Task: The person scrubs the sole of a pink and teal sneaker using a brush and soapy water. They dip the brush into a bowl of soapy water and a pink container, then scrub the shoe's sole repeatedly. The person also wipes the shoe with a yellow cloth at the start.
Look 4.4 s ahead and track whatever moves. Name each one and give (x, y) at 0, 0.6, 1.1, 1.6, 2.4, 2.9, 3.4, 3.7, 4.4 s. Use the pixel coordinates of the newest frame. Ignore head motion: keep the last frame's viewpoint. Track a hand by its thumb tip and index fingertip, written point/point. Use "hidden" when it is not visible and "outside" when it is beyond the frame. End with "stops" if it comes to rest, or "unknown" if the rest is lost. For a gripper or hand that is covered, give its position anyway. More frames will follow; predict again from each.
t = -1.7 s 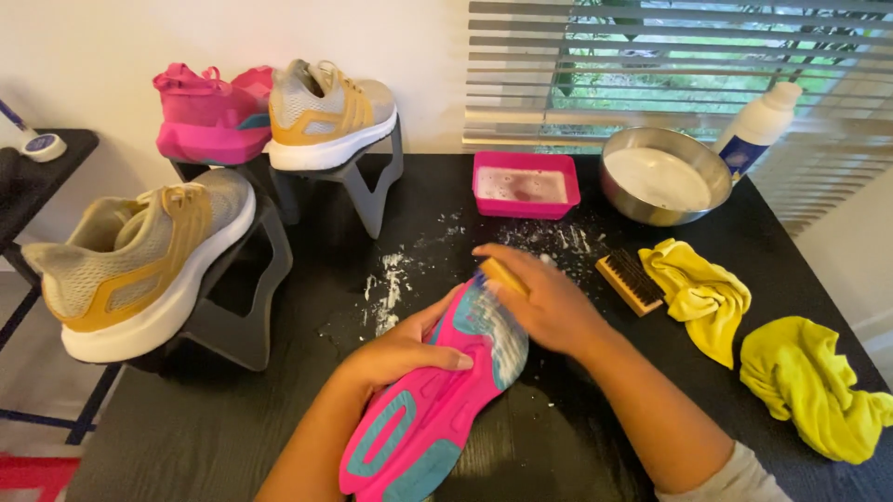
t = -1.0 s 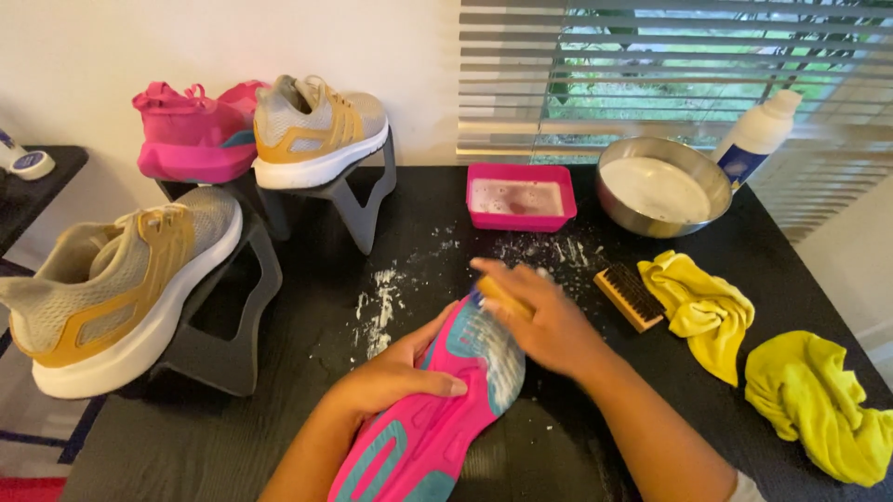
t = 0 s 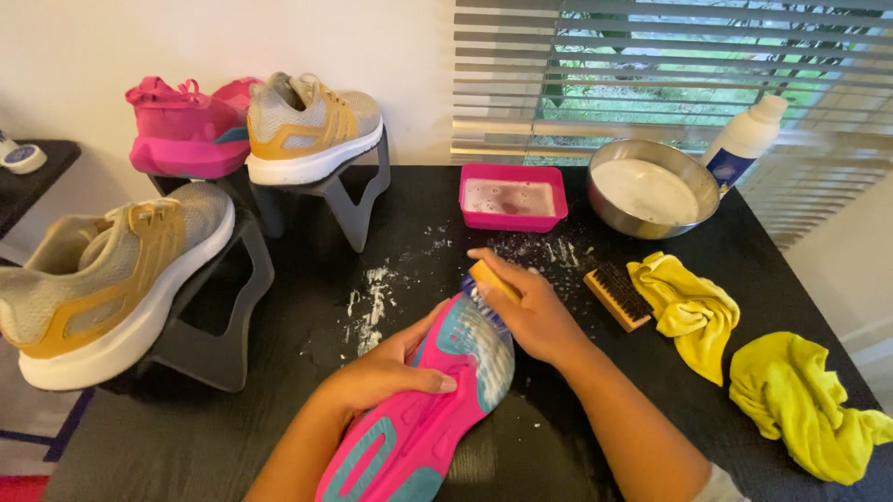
pink and teal sneaker: (421, 404) (421, 406) (413, 413) (410, 327) (404, 341) (440, 367) (442, 426) (435, 433) (435, 430)
wooden brush with blue bristles: (490, 289) (476, 294) (467, 319) (589, 253) (438, 294) (477, 275) (515, 344) (509, 361) (495, 370)
left hand: (459, 402)/(459, 304) (454, 396)/(453, 304) (453, 381)/(463, 310) (422, 366)/(339, 257) (438, 369)/(379, 273) (463, 362)/(427, 269) (469, 415)/(496, 362) (468, 417)/(494, 367) (469, 415)/(489, 369)
right hand: (478, 285)/(469, 247) (469, 301)/(455, 256) (463, 321)/(446, 290) (595, 245)/(621, 179) (434, 311)/(412, 246) (462, 289)/(451, 216) (505, 354)/(484, 316) (496, 366)/(476, 330) (482, 384)/(458, 330)

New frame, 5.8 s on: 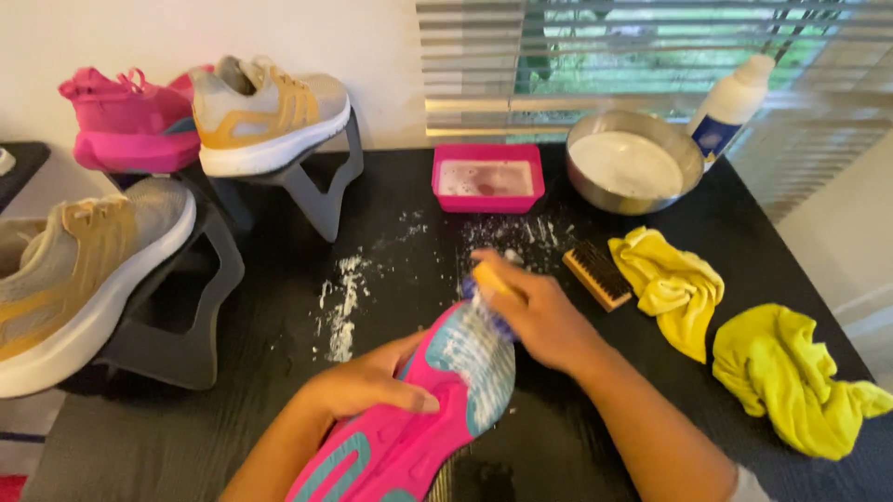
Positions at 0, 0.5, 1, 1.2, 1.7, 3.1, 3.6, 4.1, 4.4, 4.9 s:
wooden brush with blue bristles: (493, 291) (499, 295) (485, 306) (472, 331) (485, 312) (475, 354) (489, 316) (483, 325) (495, 310) (473, 343)
right hand: (490, 291)/(473, 256) (491, 294)/(472, 263) (478, 307)/(461, 269) (465, 333)/(444, 297) (477, 317)/(465, 274) (460, 363)/(438, 321) (472, 321)/(455, 276) (473, 332)/(455, 297) (483, 315)/(469, 279) (458, 353)/(438, 307)

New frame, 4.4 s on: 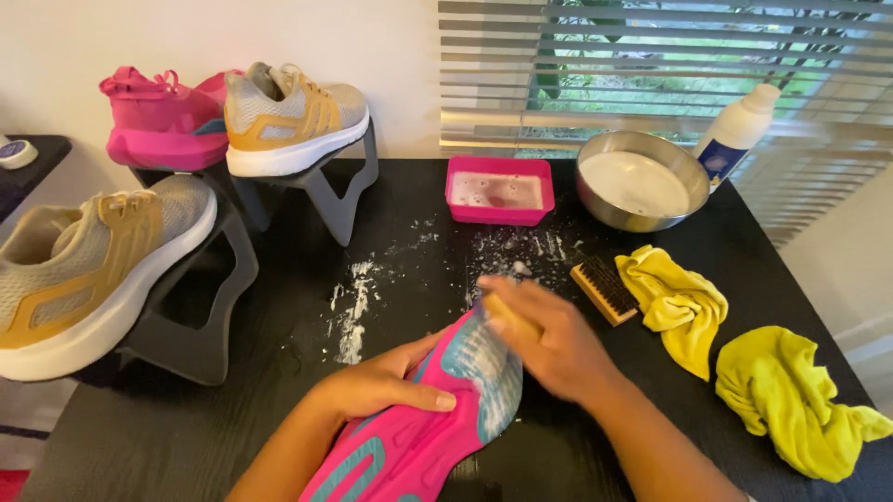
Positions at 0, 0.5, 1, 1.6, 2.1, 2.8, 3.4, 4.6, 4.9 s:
wooden brush with blue bristles: (507, 318) (485, 349) (497, 331) (505, 307) (488, 338) (480, 335) (503, 299) (472, 345) (476, 346)
left hand: (452, 400)/(481, 330) (451, 400)/(482, 343) (449, 403)/(481, 335) (450, 399)/(480, 327) (450, 406)/(484, 343) (449, 407)/(479, 351) (446, 397)/(478, 330) (449, 400)/(472, 359) (450, 417)/(476, 348)
right hand: (495, 322)/(483, 287) (470, 358)/(451, 312) (486, 341)/(471, 298) (495, 312)/(485, 276) (479, 346)/(463, 306) (471, 342)/(450, 312) (493, 304)/(480, 268) (463, 349)/(441, 327) (465, 346)/(437, 307)

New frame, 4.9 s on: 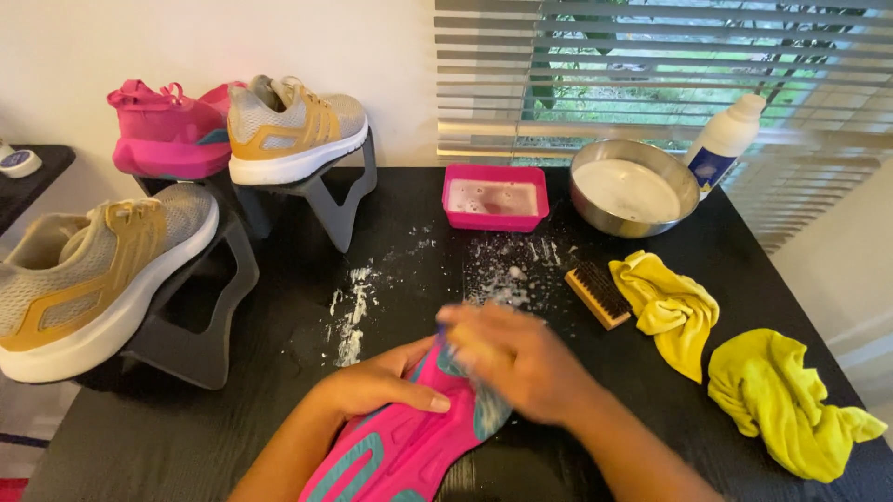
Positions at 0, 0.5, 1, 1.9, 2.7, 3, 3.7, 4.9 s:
wooden brush with blue bristles: (472, 347) (502, 305) (512, 300) (483, 328) (490, 329) (494, 320) (485, 333) (498, 312)
left hand: (447, 418)/(473, 350) (446, 403)/(475, 337) (447, 399)/(476, 335) (445, 399)/(476, 341) (448, 398)/(478, 335) (445, 401)/(477, 338) (451, 412)/(471, 337) (451, 414)/(474, 332)
right hand: (461, 347)/(434, 310) (497, 304)/(483, 266) (504, 302)/(494, 272) (476, 337)/(464, 285) (483, 330)/(467, 292) (488, 327)/(471, 294) (476, 333)/(457, 301) (488, 321)/(476, 276)

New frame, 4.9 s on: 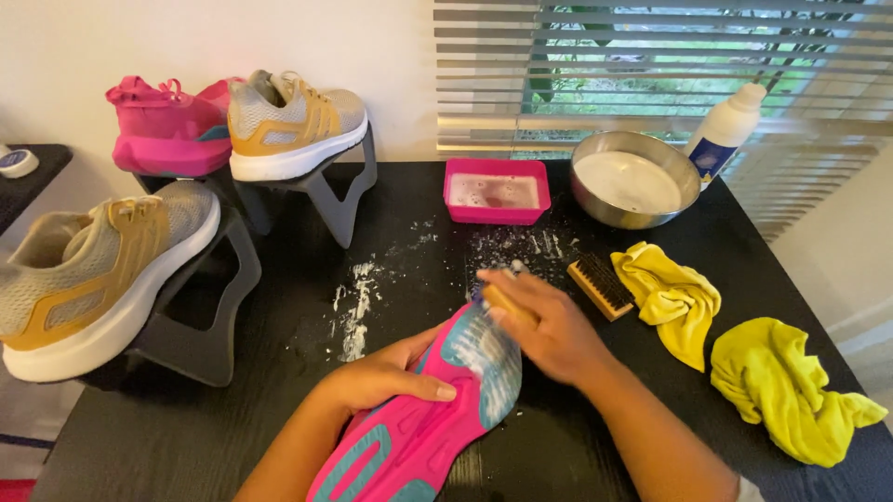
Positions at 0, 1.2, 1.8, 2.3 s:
pink and teal sneaker: (419, 413) (419, 413) (416, 409) (390, 309)
wooden brush with blue bristles: (504, 307) (491, 319) (509, 304) (548, 284)
left hand: (459, 407)/(480, 327) (454, 392)/(485, 333) (459, 399)/(476, 321) (424, 352)/(354, 262)
right hand: (494, 315)/(482, 270) (482, 325)/(468, 294) (501, 308)/(495, 266) (551, 279)/(574, 217)

